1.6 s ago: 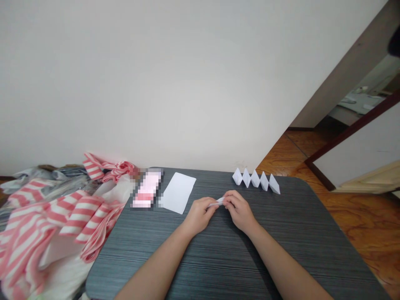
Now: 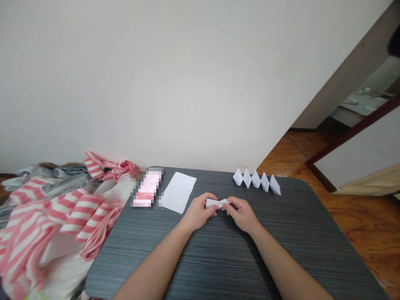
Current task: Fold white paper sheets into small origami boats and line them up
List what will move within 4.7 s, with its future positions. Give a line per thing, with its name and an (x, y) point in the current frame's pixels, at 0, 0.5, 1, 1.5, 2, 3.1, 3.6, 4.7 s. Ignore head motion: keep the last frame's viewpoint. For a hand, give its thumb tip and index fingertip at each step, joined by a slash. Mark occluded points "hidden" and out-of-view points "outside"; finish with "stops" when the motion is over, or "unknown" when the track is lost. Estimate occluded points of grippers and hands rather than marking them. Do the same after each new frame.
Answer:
left hand: (218, 206)/(218, 201) (217, 205)/(219, 209) (218, 205)/(219, 208) (217, 204)/(219, 209) (217, 204)/(218, 208) (217, 204)/(219, 210) (217, 205)/(220, 211) (216, 201)/(217, 204)

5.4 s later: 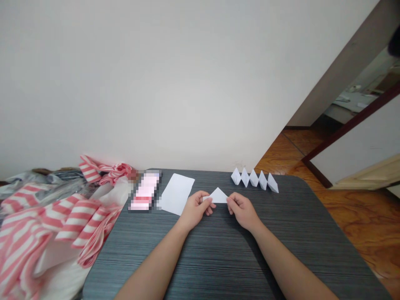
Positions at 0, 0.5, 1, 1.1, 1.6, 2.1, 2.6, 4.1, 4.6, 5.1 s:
left hand: (212, 198)/(212, 200) (209, 195)/(210, 200) (207, 194)/(212, 201) (207, 194)/(212, 200) (208, 194)/(207, 187) (213, 199)/(218, 209) (213, 198)/(216, 201) (217, 205)/(221, 212) (216, 202)/(219, 208) (216, 203)/(219, 209)
right hand: (229, 199)/(230, 207) (229, 199)/(231, 208) (228, 199)/(229, 207) (228, 199)/(228, 207) (228, 202)/(223, 194) (227, 203)/(224, 202) (227, 203)/(222, 195) (228, 201)/(226, 194) (227, 204)/(227, 197) (226, 206)/(229, 206)

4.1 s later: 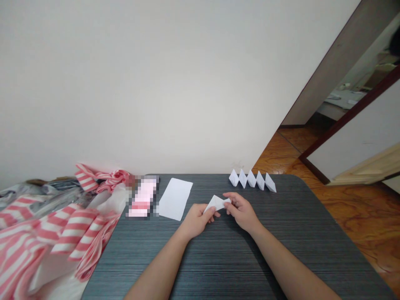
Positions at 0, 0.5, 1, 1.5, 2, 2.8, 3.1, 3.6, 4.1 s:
right hand: (226, 204)/(224, 196) (224, 206)/(225, 200) (224, 209)/(227, 208) (223, 206)/(223, 207) (223, 206)/(223, 209) (225, 205)/(221, 206) (224, 205)/(223, 206) (223, 207)/(218, 204) (223, 205)/(219, 208)

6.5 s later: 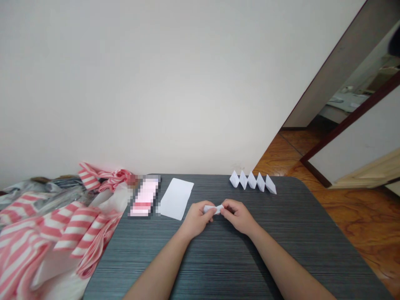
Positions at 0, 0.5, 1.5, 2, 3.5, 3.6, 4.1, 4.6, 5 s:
partly folded white origami paper: (214, 209) (214, 209) (213, 206) (212, 206) (211, 217) stops

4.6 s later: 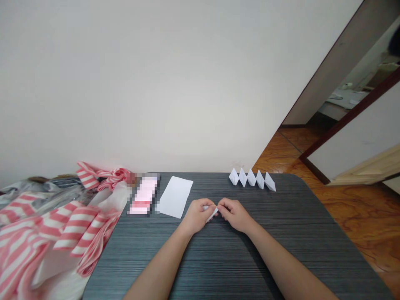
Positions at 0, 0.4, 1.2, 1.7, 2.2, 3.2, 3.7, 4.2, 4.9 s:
partly folded white origami paper: (212, 212) (212, 212) (212, 211) (218, 209) (217, 206) (217, 205) (217, 206) (219, 205) (216, 203)
left hand: (215, 206)/(217, 213) (214, 205)/(216, 208) (211, 201)/(211, 201) (214, 204)/(215, 205) (215, 204)/(218, 201) (219, 210)/(217, 200) (215, 206)/(215, 197) (217, 210)/(216, 197) (211, 202)/(212, 194)
right hand: (220, 207)/(220, 213) (221, 205)/(223, 213) (222, 203)/(225, 210) (223, 202)/(225, 209) (221, 205)/(219, 205) (220, 206)/(218, 206) (223, 205)/(217, 196) stops

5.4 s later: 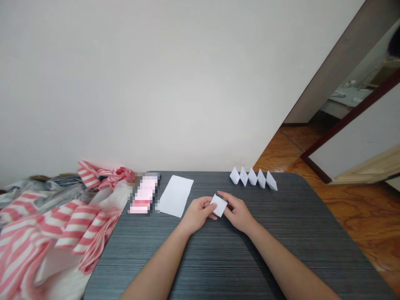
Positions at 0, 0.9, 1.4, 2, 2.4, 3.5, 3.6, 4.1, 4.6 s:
left hand: (218, 205)/(222, 202) (216, 215)/(224, 215) (216, 211)/(221, 210) (212, 200)/(216, 202) (217, 205)/(217, 204) (219, 210)/(219, 211) (219, 210)/(219, 211) (216, 204)/(215, 206) (215, 203)/(214, 205)
right hand: (223, 206)/(217, 193) (224, 207)/(217, 197) (227, 206)/(220, 191) (225, 209)/(218, 197) (226, 205)/(219, 193) (225, 201)/(225, 208) (225, 201)/(225, 208) (222, 203)/(226, 213) (223, 203)/(227, 213)

